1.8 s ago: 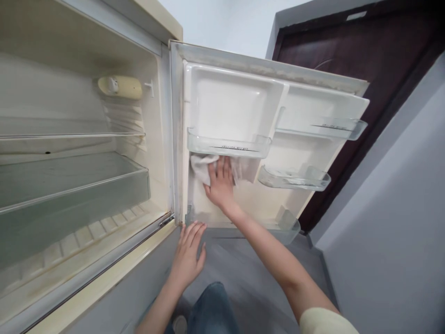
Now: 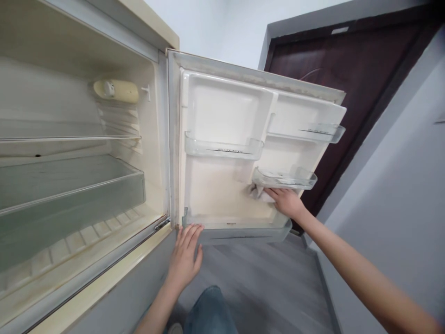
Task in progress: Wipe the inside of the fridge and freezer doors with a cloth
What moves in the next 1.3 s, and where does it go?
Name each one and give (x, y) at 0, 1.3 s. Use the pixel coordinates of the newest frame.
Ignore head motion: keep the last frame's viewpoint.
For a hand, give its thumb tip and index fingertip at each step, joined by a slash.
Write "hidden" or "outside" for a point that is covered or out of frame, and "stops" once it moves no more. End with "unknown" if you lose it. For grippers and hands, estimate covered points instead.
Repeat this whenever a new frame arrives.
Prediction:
white cleaning cloth: (263, 193) (234, 221)
right hand: (276, 200)/(262, 191) (245, 226)/(234, 227)

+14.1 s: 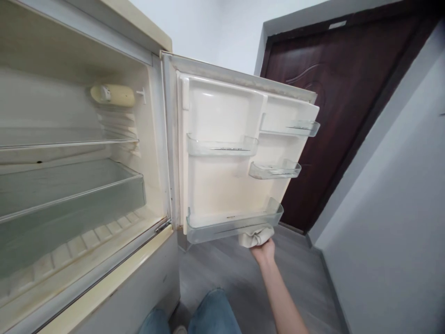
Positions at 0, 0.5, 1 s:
white cleaning cloth: (255, 237) (198, 249) (188, 275)
right hand: (262, 231)/(260, 225) (205, 239)/(200, 232) (199, 263)/(190, 264)

